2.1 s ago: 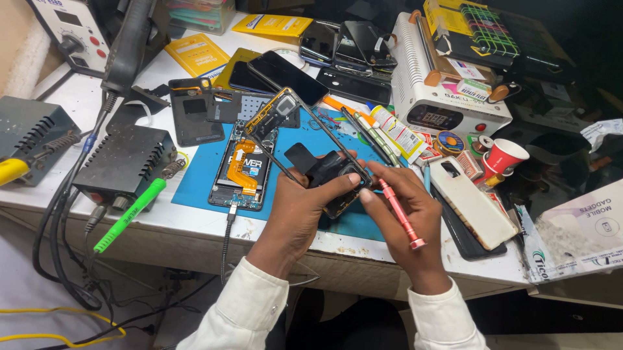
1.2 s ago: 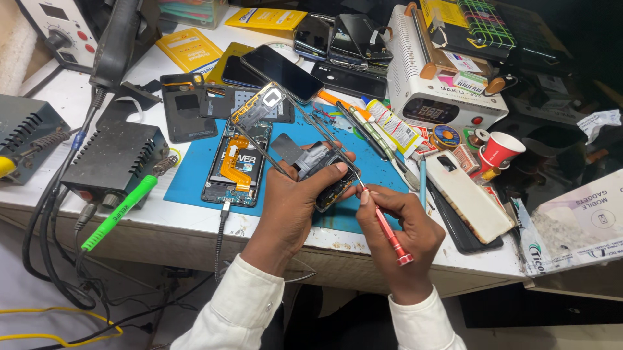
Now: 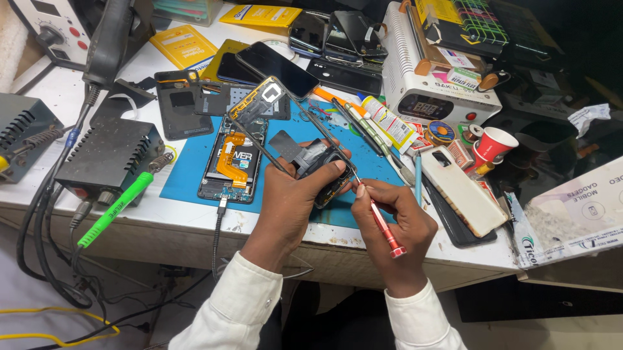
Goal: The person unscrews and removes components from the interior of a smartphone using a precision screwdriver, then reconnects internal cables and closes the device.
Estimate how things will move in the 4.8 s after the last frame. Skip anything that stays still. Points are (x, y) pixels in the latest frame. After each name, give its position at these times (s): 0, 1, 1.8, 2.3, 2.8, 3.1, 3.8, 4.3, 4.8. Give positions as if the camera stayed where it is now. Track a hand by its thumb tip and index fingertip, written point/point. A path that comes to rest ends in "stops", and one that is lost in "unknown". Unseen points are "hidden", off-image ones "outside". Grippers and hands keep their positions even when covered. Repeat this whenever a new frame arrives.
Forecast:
black smartphone midframe: (292, 143) (300, 142) (302, 130) (306, 135) (299, 137) (295, 135) (293, 131) (290, 136) (292, 145)
red precision screwdriver: (380, 219) (389, 217) (377, 188) (368, 189) (373, 192) (376, 193) (414, 196) (376, 199) (375, 204)
left hand: (339, 164)/(332, 146) (346, 164)/(340, 145) (343, 161)/(341, 154) (347, 170)/(343, 162) (342, 166)/(339, 161) (340, 163)/(334, 155) (340, 161)/(336, 153) (337, 161)/(336, 154) (337, 165)/(335, 161)
right hand: (359, 192)/(368, 193) (367, 188)/(374, 190) (355, 175)/(359, 163) (351, 176)/(360, 164) (358, 177)/(366, 168) (361, 176)/(367, 170) (396, 158)/(397, 168) (350, 178)/(351, 161) (349, 184)/(353, 175)

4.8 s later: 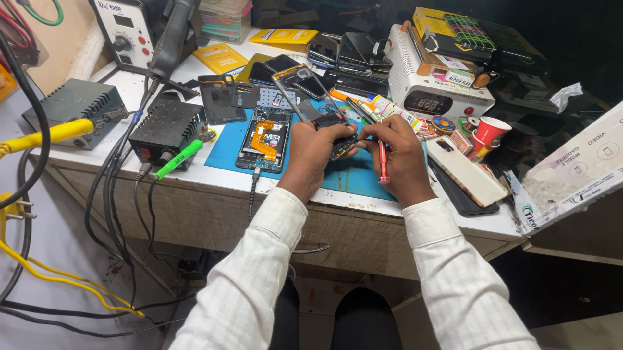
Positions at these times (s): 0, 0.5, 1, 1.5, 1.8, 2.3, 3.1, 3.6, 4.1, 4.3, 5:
black smartphone midframe: (313, 112) (311, 102) (325, 93) (344, 103) (319, 94) (309, 103) (369, 138) (375, 133) (374, 129) (372, 112) (335, 110)
red precision screwdriver: (383, 159) (390, 153) (390, 152) (392, 145) (398, 151) (418, 154) (419, 150) (424, 148) (444, 141) (451, 146) (422, 142)
left hand: (350, 127)/(348, 126) (350, 124)/(344, 117) (358, 126)/(360, 119) (364, 130)/(365, 114) (354, 122)/(356, 123) (349, 120)/(351, 117) (381, 175)/(388, 170) (380, 170)/(380, 156) (364, 154)/(359, 116) (349, 130)/(336, 105) (354, 116)/(361, 115)
right hand: (360, 144)/(363, 135) (366, 136)/(368, 134) (363, 134)/(364, 133) (363, 132)/(367, 139) (370, 134)/(372, 136) (397, 120)/(395, 143) (395, 120)/(380, 129) (400, 115)/(384, 126) (419, 108)/(401, 116) (423, 114)/(411, 120) (383, 134)/(380, 142)

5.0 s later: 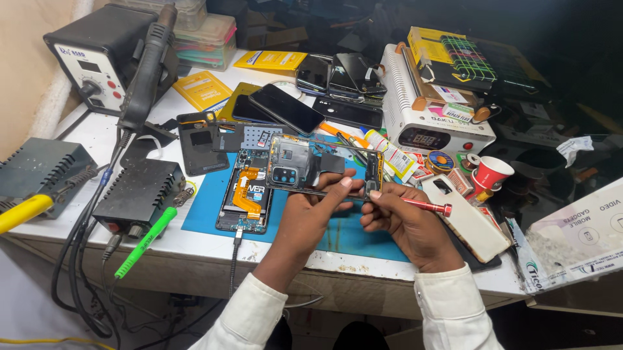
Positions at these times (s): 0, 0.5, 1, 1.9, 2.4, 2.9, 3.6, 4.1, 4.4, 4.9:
black smartphone midframe: (325, 169) (302, 168) (315, 173) (300, 168) stops
red precision screwdriver: (422, 205) (402, 205) (406, 210) (390, 226) (382, 226) (377, 224) (375, 226) (377, 226) (378, 221) (382, 220)
left hand: (346, 183)/(354, 175) (338, 182)/(342, 176) (350, 196)/(356, 190) (341, 186)/(347, 181) (341, 188)/(347, 181) (340, 189)/(346, 180) (339, 189)/(342, 179) (340, 189)/(343, 180) stops
right hand: (379, 193)/(375, 202) (392, 186)/(362, 198) (376, 186)/(371, 187) (368, 207)/(381, 208) (362, 205)/(378, 212) (357, 200)/(373, 208) (357, 203)/(370, 211) (359, 201)/(372, 209) (358, 198)/(372, 206) (363, 198)/(377, 205)

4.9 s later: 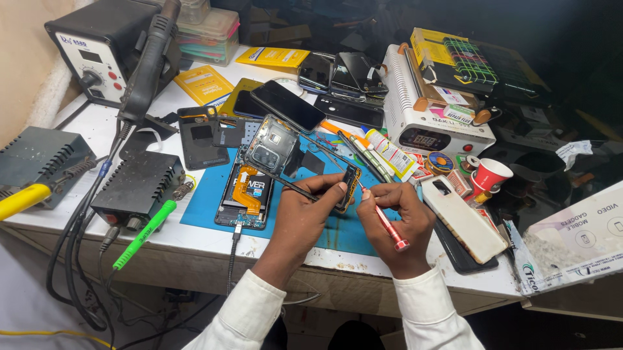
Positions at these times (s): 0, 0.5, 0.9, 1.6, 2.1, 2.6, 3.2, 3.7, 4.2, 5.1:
black smartphone midframe: (303, 163) (305, 163) (303, 159) (305, 148) stops
red precision screwdriver: (384, 218) (385, 215) (390, 210) (399, 218) (383, 221) (379, 220) stops
right hand: (366, 195)/(379, 203) (367, 194)/(381, 203) (369, 184)/(367, 171) (375, 194)/(375, 175) (364, 202)/(376, 205) (361, 201)/(373, 204) stops

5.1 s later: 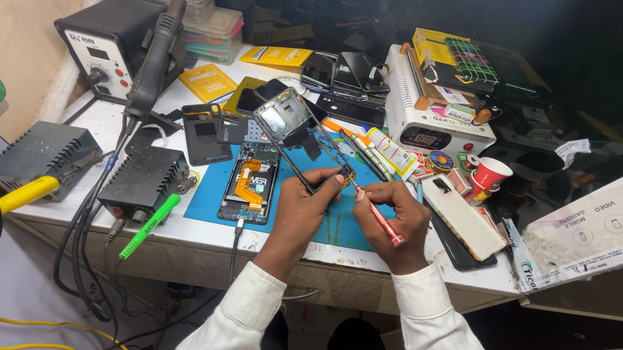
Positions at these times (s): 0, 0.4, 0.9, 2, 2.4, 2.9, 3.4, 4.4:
red precision screwdriver: (378, 213) (379, 212) (377, 203) (365, 199) (399, 201) (385, 205) (379, 203) (376, 204)
right hand: (361, 194)/(372, 198) (361, 192)/(372, 195) (360, 184)/(362, 171) (350, 184)/(357, 176) (386, 175)/(385, 177) (358, 181)/(363, 169) (354, 181)/(358, 170) (354, 183)/(356, 175)

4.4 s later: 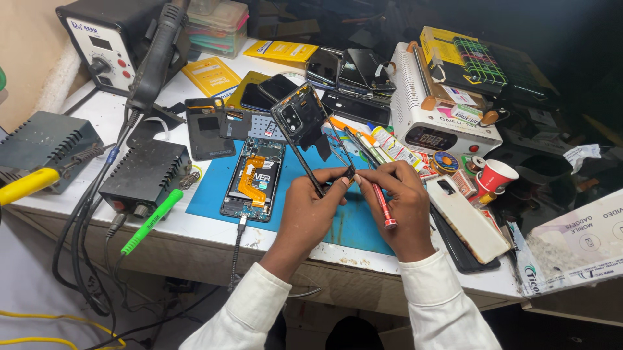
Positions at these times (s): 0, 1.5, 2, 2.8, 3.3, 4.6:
black smartphone midframe: (312, 139) (321, 144) (313, 137) (309, 135) (325, 139) (346, 148)
red precision screwdriver: (382, 202) (404, 197) (408, 215) (393, 214) (395, 214) (410, 200)
left hand: (349, 180)/(353, 173) (350, 184)/(358, 180) (354, 180)/(357, 174) (350, 179)/(353, 172) (359, 189)/(364, 184) (368, 203)/(372, 200)
right hand: (359, 181)/(362, 172) (377, 175)/(367, 173) (388, 188)/(386, 174) (371, 192)/(383, 194) (373, 190)/(385, 192) (379, 182)/(371, 184)

